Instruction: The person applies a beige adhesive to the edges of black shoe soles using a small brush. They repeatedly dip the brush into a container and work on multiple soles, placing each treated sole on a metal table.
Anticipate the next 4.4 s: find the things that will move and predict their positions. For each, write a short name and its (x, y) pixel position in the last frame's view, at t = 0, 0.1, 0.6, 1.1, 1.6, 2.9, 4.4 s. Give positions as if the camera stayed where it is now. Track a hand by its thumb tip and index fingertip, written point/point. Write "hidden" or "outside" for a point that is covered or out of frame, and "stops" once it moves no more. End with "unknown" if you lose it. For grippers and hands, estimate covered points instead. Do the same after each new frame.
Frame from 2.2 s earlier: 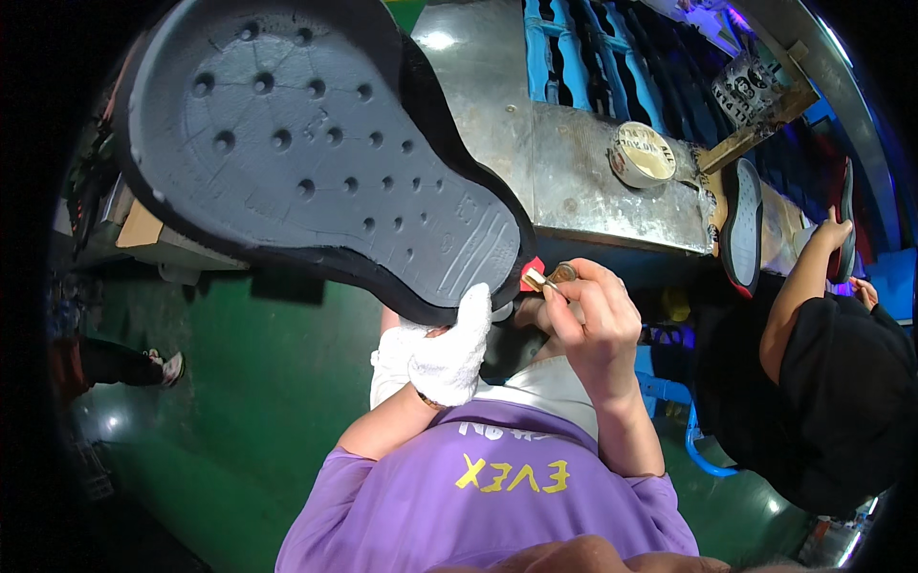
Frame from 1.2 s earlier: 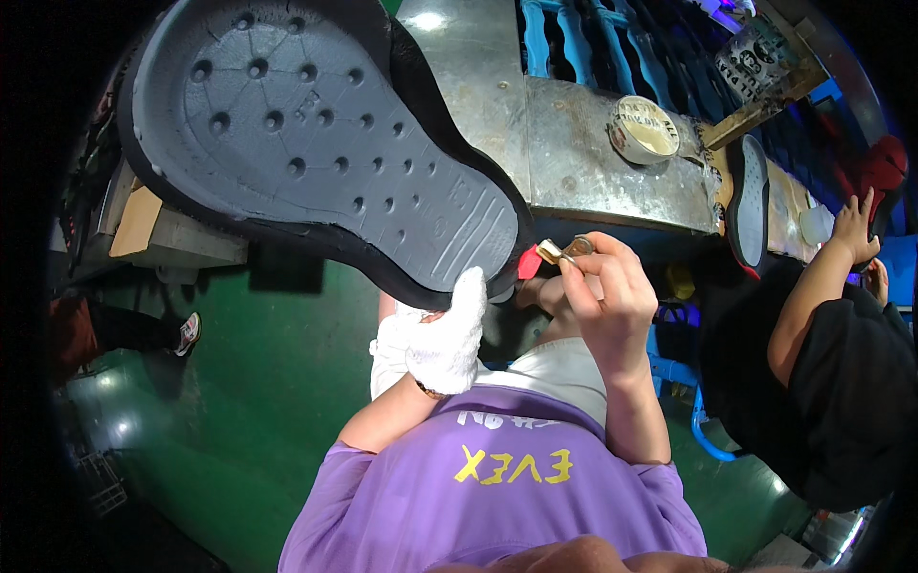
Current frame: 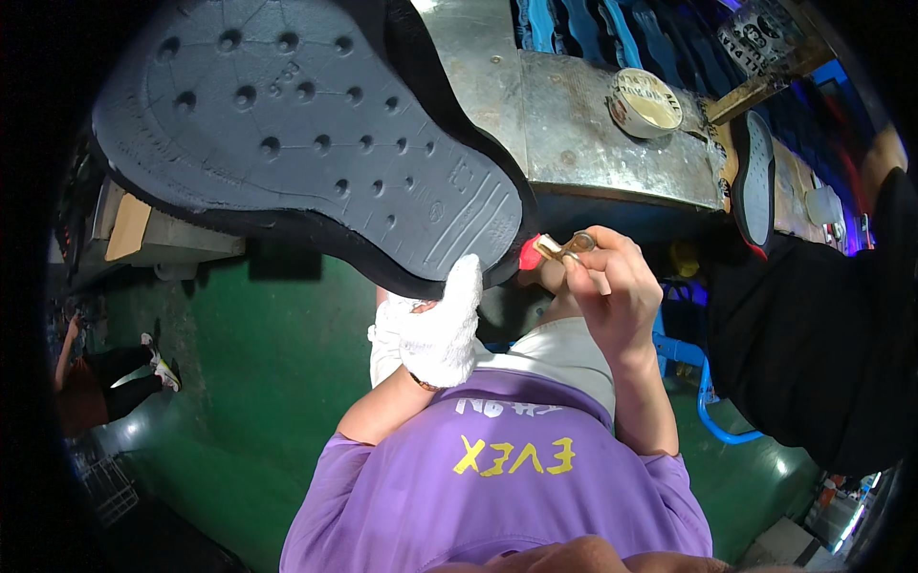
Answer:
black shoe sole with grey inside and red heel: (308, 136) (310, 136) (330, 128) (345, 123) (338, 126) (319, 140) (325, 133)
small adhesive brush: (562, 248) (566, 243) (569, 243) (564, 240) (559, 268) (563, 295) (565, 305)
left hand: (467, 263)/(457, 237) (463, 262)/(460, 239) (459, 257)/(453, 229) (475, 254)/(465, 226) (468, 262)/(440, 229) (474, 282)/(449, 256) (471, 286)/(443, 261)
right hand: (563, 263)/(582, 257) (570, 256)/(587, 253) (576, 253)/(591, 253) (569, 254)/(582, 254) (560, 287)/(574, 281) (564, 315)/(581, 312) (564, 326)/(583, 321)

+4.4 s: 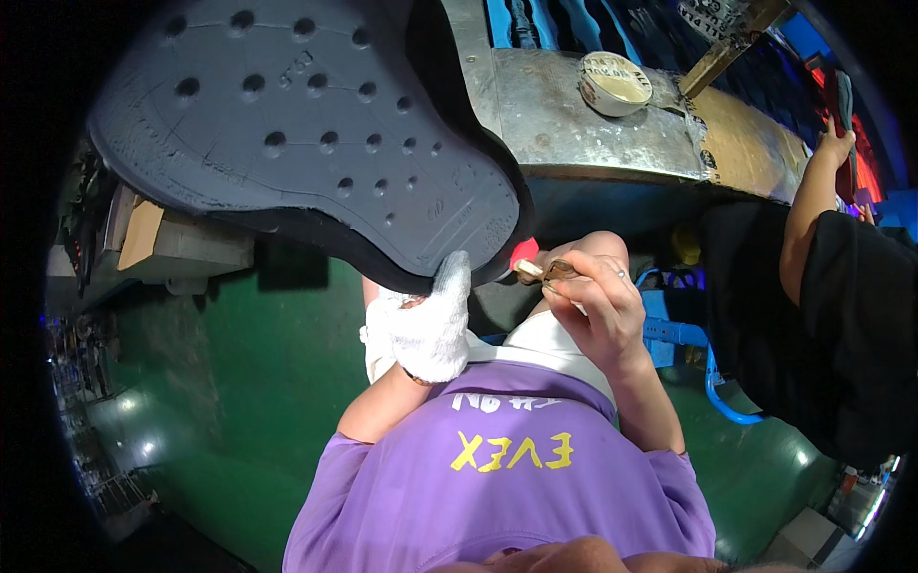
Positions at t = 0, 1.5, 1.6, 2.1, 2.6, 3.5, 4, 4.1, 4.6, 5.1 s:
black shoe sole with grey inside and red heel: (316, 132) (706, 203) (724, 152) (715, 135) stops
small adhesive brush: (544, 272) hidden hidden (532, 282) (538, 282) (534, 285) (528, 285) (528, 282) (530, 285) (536, 282)
black shoe sole with grey inside and red heel: hidden hidden hidden hidden (448, 24) (448, 24) (448, 24) (448, 24) (448, 24) (468, 32)
left hand: (455, 262)/(427, 240) (685, 220)/(687, 216) (719, 173)/(718, 175) (467, 223)/(477, 236) (470, 257)/(477, 262) (382, 205)/(431, 120) (201, 197)/(290, 77) (200, 197)/(288, 78) (428, 103)/(407, 62) (489, 96)/(491, 82)
right hand: (546, 294)/(562, 285) (534, 280)/(543, 265) (537, 279)/(543, 272) (539, 274)/(546, 275) (546, 272)/(549, 272) (538, 276)/(543, 277) (535, 274)/(541, 276) (537, 274)/(543, 276) stops

